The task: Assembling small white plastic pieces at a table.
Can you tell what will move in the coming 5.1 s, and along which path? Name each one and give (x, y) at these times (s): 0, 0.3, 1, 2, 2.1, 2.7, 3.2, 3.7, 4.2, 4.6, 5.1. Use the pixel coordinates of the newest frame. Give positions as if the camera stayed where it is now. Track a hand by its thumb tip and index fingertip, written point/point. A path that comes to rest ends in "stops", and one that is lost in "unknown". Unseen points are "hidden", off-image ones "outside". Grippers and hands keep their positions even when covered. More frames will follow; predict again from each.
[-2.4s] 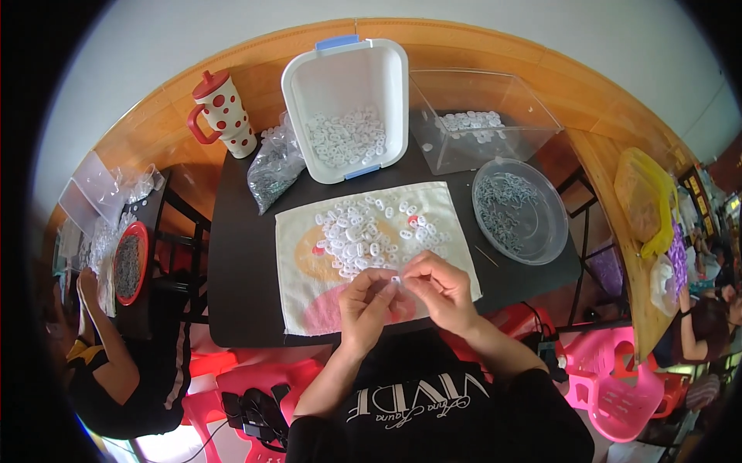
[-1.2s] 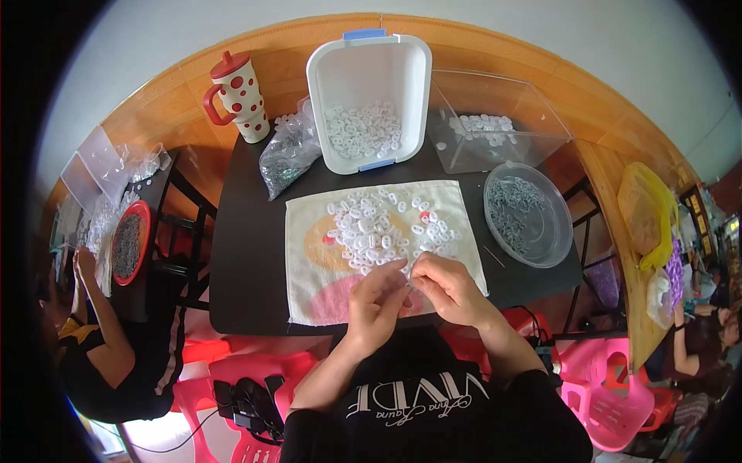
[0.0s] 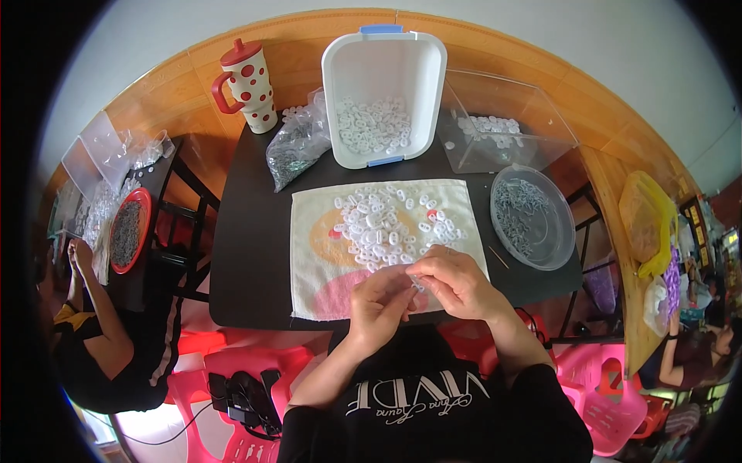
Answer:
small white plastic insert: (417, 287) (419, 291) hidden (391, 288) (401, 291) (415, 292) (414, 292) (413, 290) (413, 288) hidden hidden
left hand: (410, 292)/(411, 269) (411, 295)/(412, 271) (367, 282)/(368, 264) (386, 290)/(390, 275) (394, 295)/(398, 273) (409, 296)/(413, 270) (406, 296)/(410, 273) (405, 292)/(408, 275) (405, 296)/(409, 282) (399, 293)/(406, 285) (397, 296)/(407, 287)
right hand: (423, 278)/(411, 271) (422, 285)/(413, 277) (429, 282)/(427, 277) (427, 282)/(417, 275) (426, 276)/(415, 265) (420, 276)/(417, 272) (418, 282)/(415, 276) (417, 287)/(413, 277) (418, 296)/(414, 284) (424, 295)/(412, 290) (428, 296)/(416, 289)

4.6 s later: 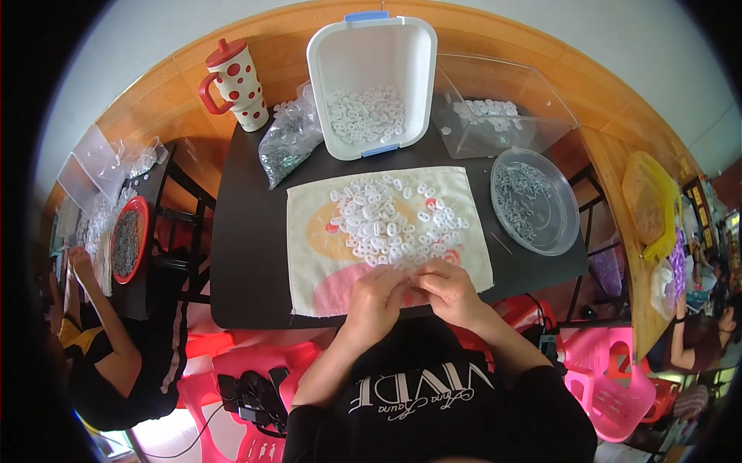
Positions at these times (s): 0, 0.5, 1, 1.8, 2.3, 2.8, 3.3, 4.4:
left hand: (400, 285)/(407, 277) (399, 288)/(409, 279) (398, 290)/(409, 280) (398, 302)/(407, 290) (406, 294)/(412, 282) (409, 293)/(415, 281) (409, 280)/(411, 262) (406, 279)/(409, 276)
right hand: (426, 286)/(413, 281) (430, 286)/(418, 280) (432, 291)/(422, 285) (427, 302)/(424, 298) (477, 145)/(473, 144) (437, 206)/(433, 204) (417, 271)/(412, 270) (554, 198)/(550, 189)

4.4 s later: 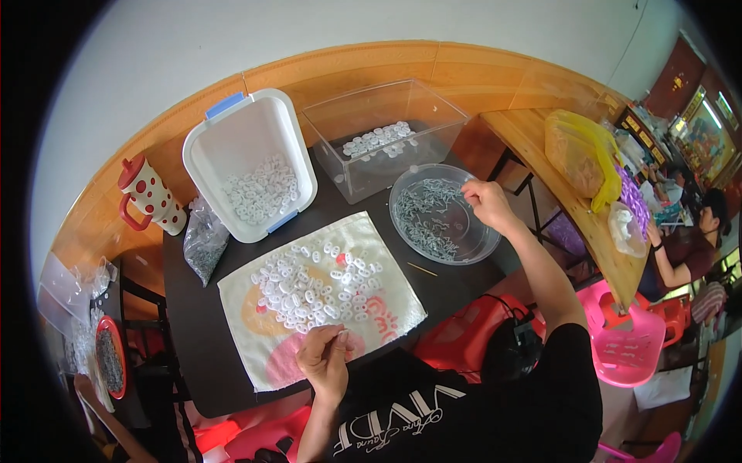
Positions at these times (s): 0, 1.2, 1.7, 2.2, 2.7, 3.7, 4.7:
left hand: (342, 334)/(342, 331) (340, 334)/(329, 314) (338, 336)/(322, 316) (337, 336)/(320, 318) (339, 334)/(323, 316) (342, 336)/(327, 317) (342, 338)/(330, 320)
right hand: (472, 199)/(464, 192) (339, 320)/(334, 317) (340, 324)/(336, 322) (339, 323)/(335, 323) (341, 321)/(333, 316) (340, 324)/(332, 325) (336, 328)/(322, 326)

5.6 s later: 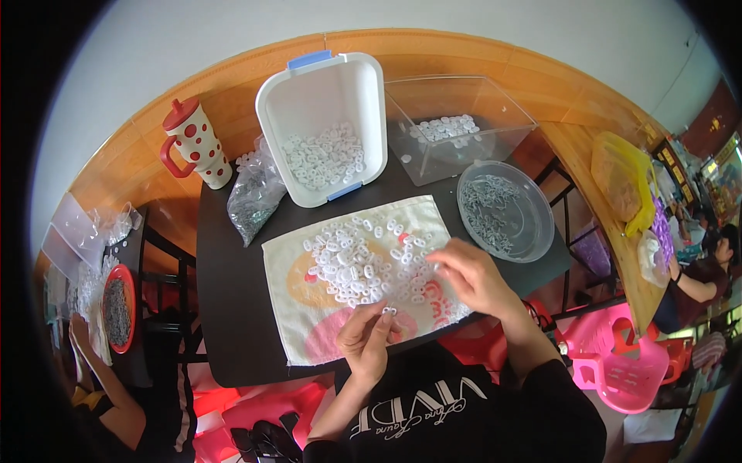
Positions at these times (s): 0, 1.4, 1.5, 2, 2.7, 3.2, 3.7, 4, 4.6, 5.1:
small white plastic insert: (390, 310) (405, 309) (408, 307) (408, 306) (412, 308) (414, 311) (412, 313) stops
white oval plastic shell: hidden hidden hidden hidden (453, 284) (420, 297) (416, 299) (411, 307) stops
left hand: (387, 317)/(383, 301) (403, 316)/(402, 301) (406, 315)/(406, 300) (407, 314)/(407, 300) (410, 316)/(411, 301) (411, 319)/(409, 298) (412, 320)/(408, 298) (411, 321)/(405, 299) stops
right hand: (442, 270)/(436, 264) (455, 299)/(455, 294) (450, 302)/(447, 296) (455, 294)/(450, 290) (457, 287)/(455, 281) (429, 298)/(420, 290) (425, 299)/(418, 294) (421, 307)/(414, 303) (419, 311)/(413, 306) (415, 310)/(408, 304)

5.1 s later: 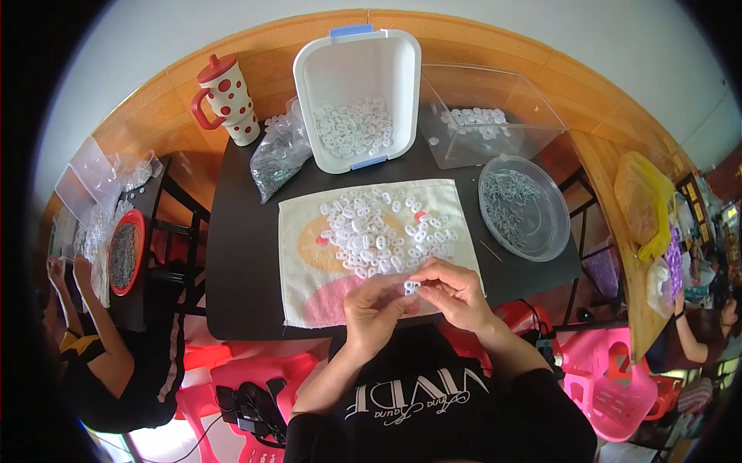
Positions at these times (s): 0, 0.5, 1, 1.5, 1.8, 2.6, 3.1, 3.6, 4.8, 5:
small white plastic insert: hidden hidden hidden hidden hidden hidden hidden (407, 238) (398, 294) (398, 296)
left hand: (410, 297)/(407, 277) (394, 291)/(401, 272) (385, 294)/(397, 285) (386, 306)/(393, 298) (383, 309)/(391, 297) (390, 300)/(399, 285) (392, 300)/(400, 285) (393, 293)/(397, 282) (397, 291)/(397, 289) (398, 294)/(397, 291)
right hand: (419, 288)/(413, 281) (418, 287)/(406, 282) (415, 303)/(415, 298) (411, 319)/(409, 306) (406, 315)/(405, 304) (432, 222)/(426, 212) (428, 228)/(419, 223) (417, 247)/(418, 244) (497, 220)/(495, 215) (507, 204)/(503, 200)

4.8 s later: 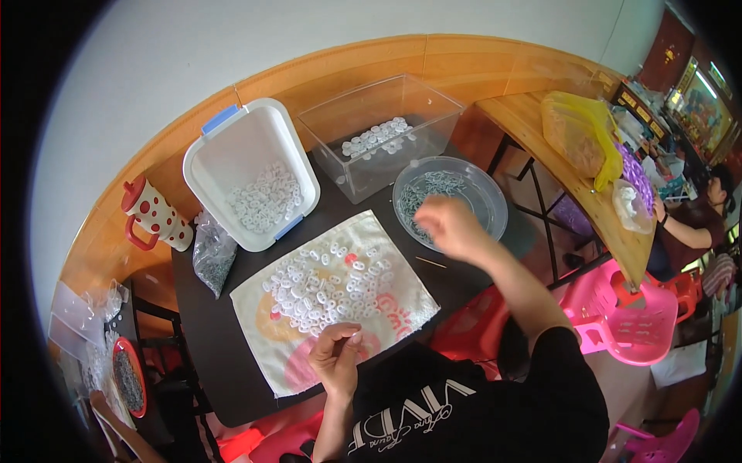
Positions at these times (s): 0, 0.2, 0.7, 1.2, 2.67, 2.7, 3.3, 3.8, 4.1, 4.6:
small white plastic insert: (357, 337) (359, 339) (352, 335) (349, 322) (356, 330) (356, 330) (339, 327) stops
left hand: (356, 335)/(354, 333) (358, 337)/(355, 335) (355, 338)/(351, 334) (347, 330)/(339, 314) (356, 336)/(352, 329) (355, 336)/(352, 328) (343, 337)/(334, 324) stops
right hand: (425, 230)/(421, 227) (434, 208)/(428, 205) (427, 208)/(420, 206) (369, 323)/(365, 322) (362, 324)/(356, 323) (361, 325)/(355, 324) (392, 290)/(385, 284) (381, 320)/(369, 314) (393, 312)/(384, 307) (387, 326)/(374, 318)

